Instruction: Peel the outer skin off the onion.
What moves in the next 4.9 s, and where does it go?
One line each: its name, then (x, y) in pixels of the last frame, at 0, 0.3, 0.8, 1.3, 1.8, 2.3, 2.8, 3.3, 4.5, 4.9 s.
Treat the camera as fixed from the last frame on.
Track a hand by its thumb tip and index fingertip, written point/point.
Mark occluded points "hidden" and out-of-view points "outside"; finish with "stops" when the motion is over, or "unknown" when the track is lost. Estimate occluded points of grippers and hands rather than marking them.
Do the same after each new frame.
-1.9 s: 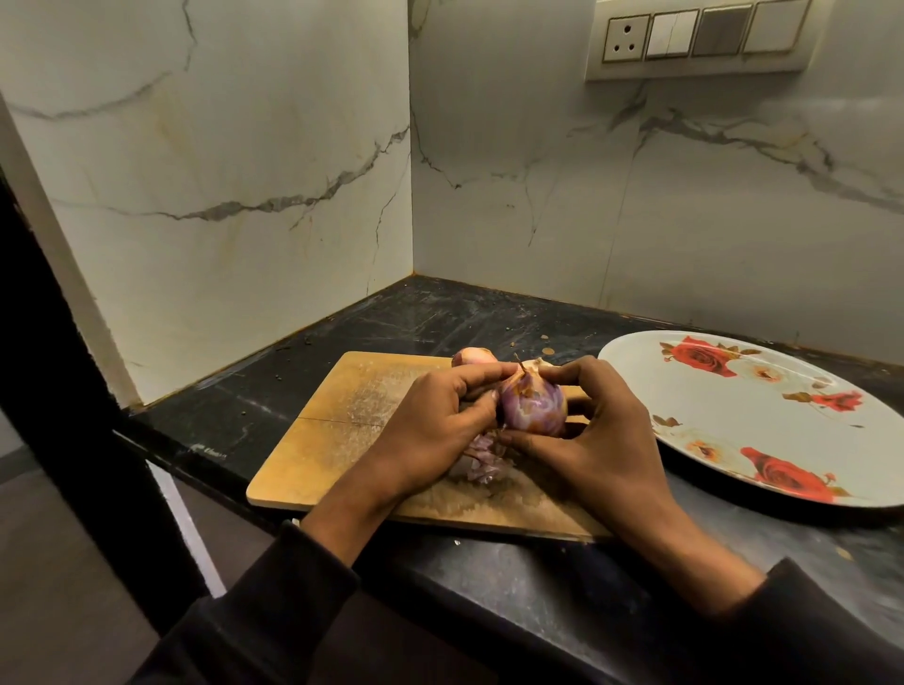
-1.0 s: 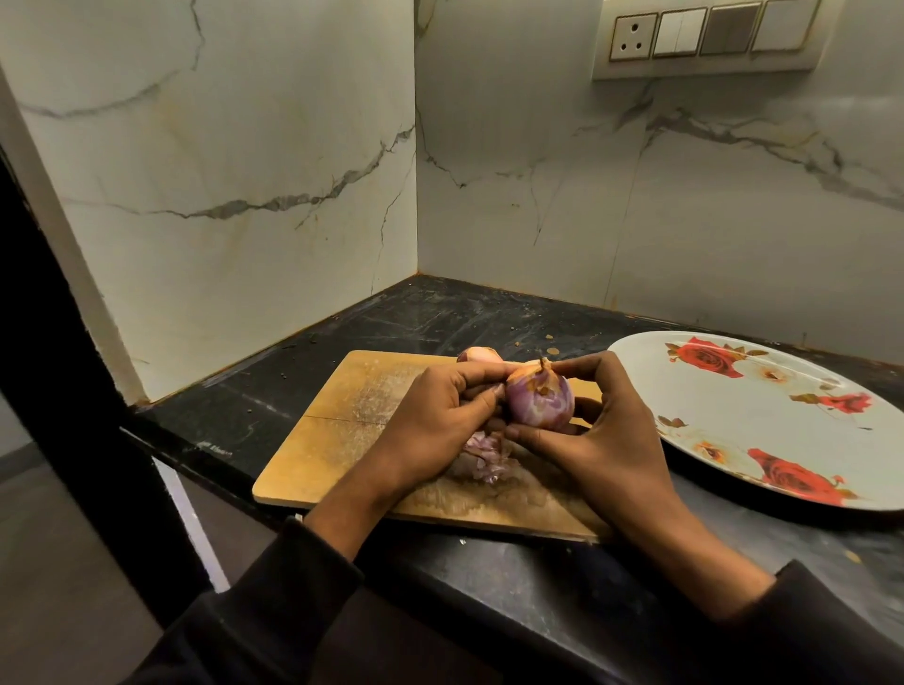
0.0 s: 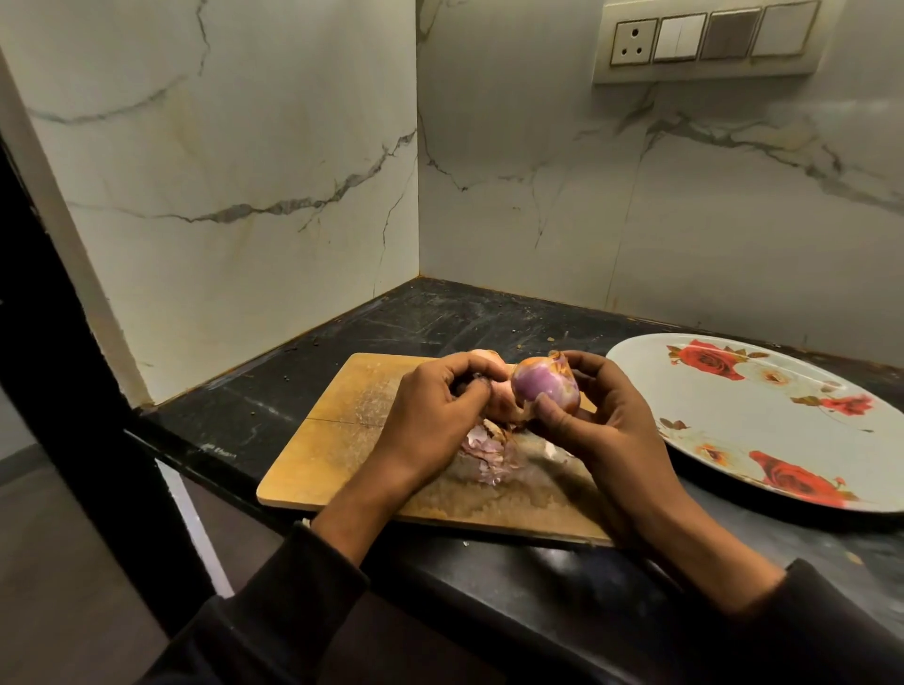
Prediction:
purple onion: (545, 386) (553, 388) (542, 406) (537, 409) (555, 395) (548, 391) (541, 393) (555, 385) (538, 397) (538, 403)
left hand: (485, 377)/(509, 372) (499, 376)/(510, 372) (511, 388)/(520, 364) (500, 384)/(515, 368) (486, 363)/(495, 397) (508, 384)/(519, 352) (500, 382)/(514, 350) (525, 392)/(522, 375) (507, 381)/(515, 356) (507, 384)/(514, 363)
right hand: (537, 413)/(551, 356) (539, 418)/(558, 356) (510, 443)/(532, 370) (501, 452)/(529, 377) (527, 427)/(560, 361) (537, 421)/(550, 355) (524, 428)/(547, 361) (539, 407)/(563, 352) (524, 435)/(535, 358) (519, 436)/(536, 356)

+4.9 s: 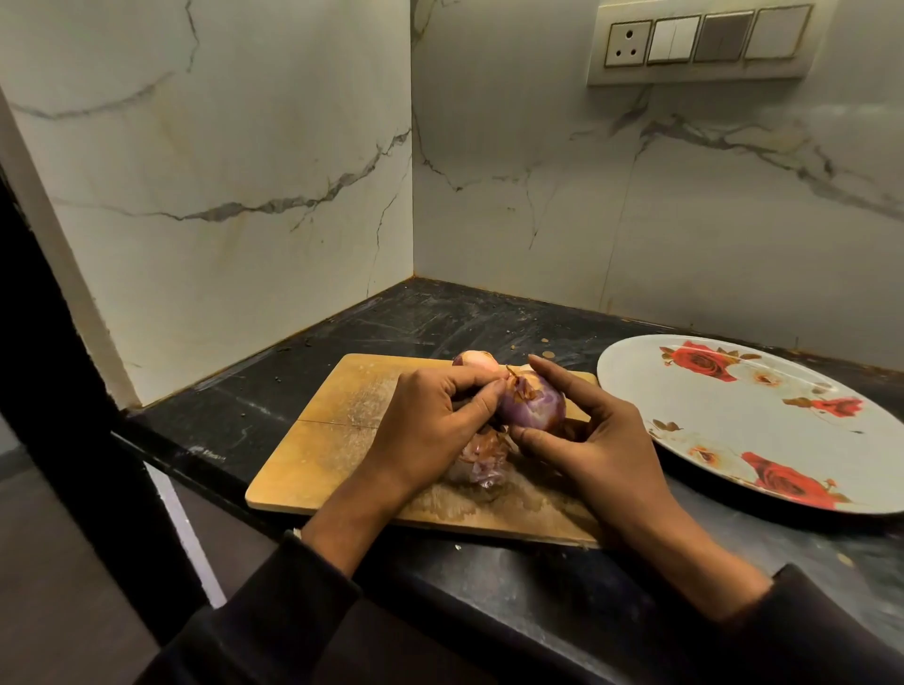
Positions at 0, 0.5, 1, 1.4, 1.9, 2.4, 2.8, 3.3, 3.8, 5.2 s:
purple onion: (531, 404) (531, 406) (527, 407) (529, 400) (529, 397) (527, 396) (511, 399) (531, 384) (535, 382) (534, 396)
left hand: (500, 385)/(507, 364) (497, 390)/(505, 362) (491, 393)/(505, 379) (496, 381)/(504, 371) (490, 386)/(506, 365) (491, 392)/(506, 363) (495, 392)/(511, 368) (493, 381)/(509, 371) (495, 381)/(507, 385) (503, 390)/(514, 365)
right hand: (512, 437)/(529, 357) (506, 438)/(530, 353) (503, 442)/(520, 362) (509, 441)/(523, 363) (507, 440)/(523, 361) (516, 442)/(526, 365) (503, 448)/(513, 369) (523, 415)/(539, 361) (544, 405)/(543, 357) (500, 438)/(537, 375)

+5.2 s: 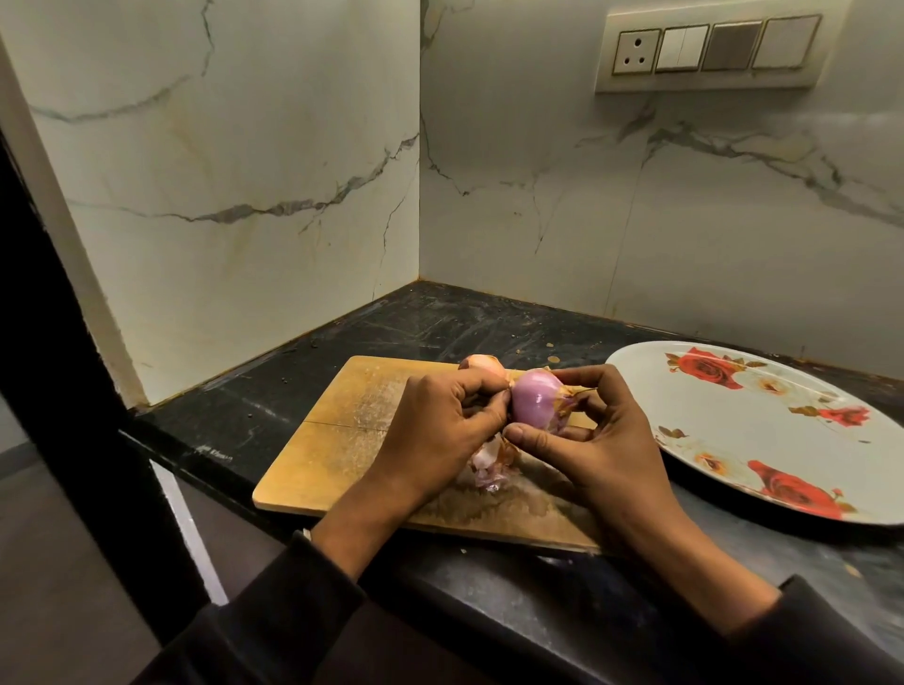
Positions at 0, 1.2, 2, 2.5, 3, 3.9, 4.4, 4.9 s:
left hand: (509, 394)/(521, 370) (507, 386)/(515, 361) (467, 358)/(481, 380) (515, 391)/(521, 362) (514, 401)/(515, 369) (504, 373)/(506, 366) (518, 397)/(522, 368) (522, 408)/(521, 368)
right hand: (507, 443)/(544, 380) (518, 444)/(530, 384) (522, 449)/(530, 375) (536, 402)/(545, 363) (550, 396)/(541, 369) (561, 383)/(535, 372) (547, 402)/(541, 362) (545, 405)/(539, 362)

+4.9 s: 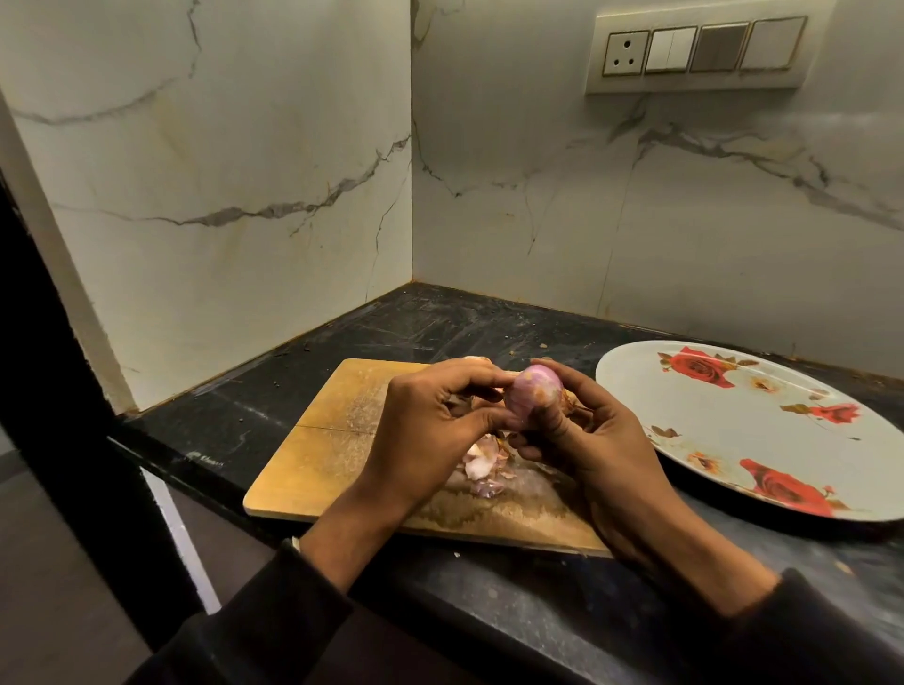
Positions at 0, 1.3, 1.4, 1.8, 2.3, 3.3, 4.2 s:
purple onion: (534, 394) (530, 409) (529, 410) (530, 407) (529, 412) (528, 412) (528, 419)
left hand: (514, 410)/(512, 370) (506, 391)/(511, 369) (508, 390)/(511, 370) (493, 384)/(504, 370) (495, 389)/(503, 375) (495, 398)/(502, 384) (500, 404)/(499, 398)
right hand: (537, 406)/(531, 364) (563, 381)/(532, 371) (561, 382)/(529, 373) (517, 420)/(520, 369) (505, 422)/(504, 382) (497, 427)/(518, 372) (492, 443)/(516, 379)

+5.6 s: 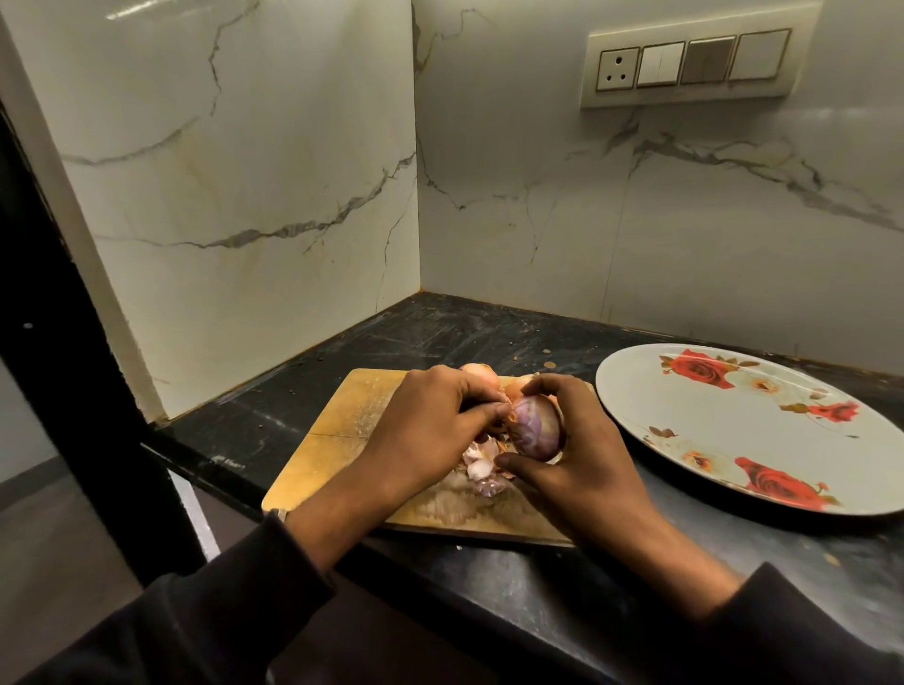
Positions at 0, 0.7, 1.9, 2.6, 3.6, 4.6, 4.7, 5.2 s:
purple onion: (535, 425) (534, 431) (530, 431) (556, 401) (531, 396) (525, 385) (526, 387) (529, 399)
left hand: (507, 406)/(512, 394) (505, 405)/(509, 399) (499, 399)/(502, 392) (487, 415)/(504, 412) (504, 378)/(522, 358) (501, 371)/(528, 353) (502, 371)/(530, 357) (516, 391)/(536, 368)
right hand: (492, 460)/(520, 391) (489, 474)/(516, 403) (485, 472)/(517, 399) (532, 412)/(554, 369) (531, 407)/(540, 369) (537, 418)/(550, 373) (535, 416)/(555, 376) (530, 424)/(554, 392)

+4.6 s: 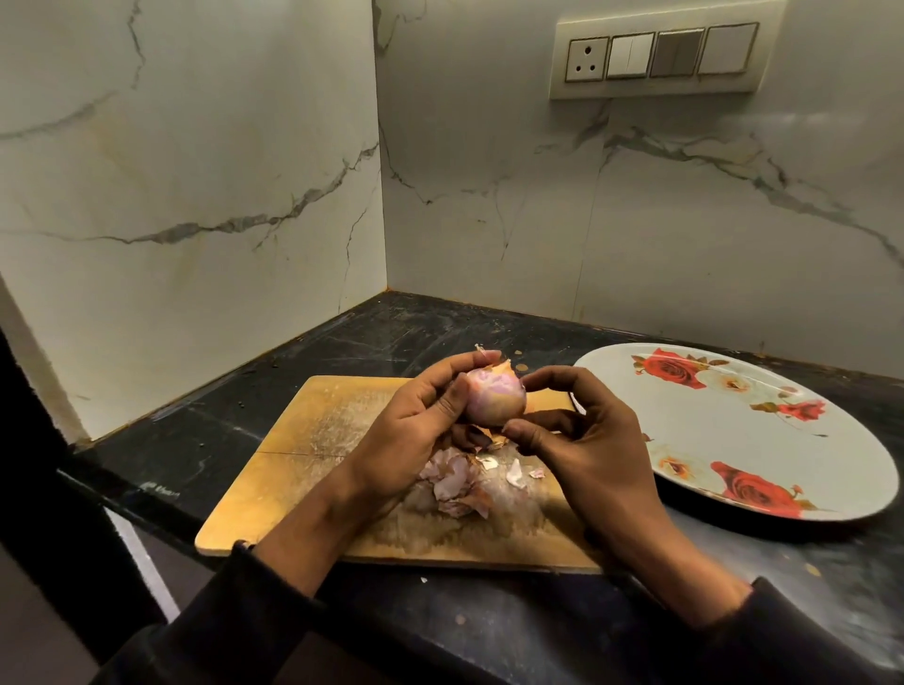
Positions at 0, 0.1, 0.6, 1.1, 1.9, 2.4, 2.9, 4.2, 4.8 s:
purple onion: (494, 395) (496, 397) (499, 410) (499, 417) (492, 407) (493, 414) (488, 405) stops
left hand: (468, 380)/(498, 359) (469, 381)/(500, 363) (484, 403)/(506, 376) (484, 405)/(508, 383) (466, 385)/(502, 377) (468, 386)/(504, 383) (464, 383)/(496, 375) stops
right hand: (508, 433)/(522, 382) (505, 430)/(527, 385) (501, 436)/(525, 402) (522, 424)/(527, 419) (499, 434)/(513, 388) (502, 438)/(515, 411) (503, 425)/(517, 410) (509, 424)/(516, 406) (520, 411)/(518, 401)

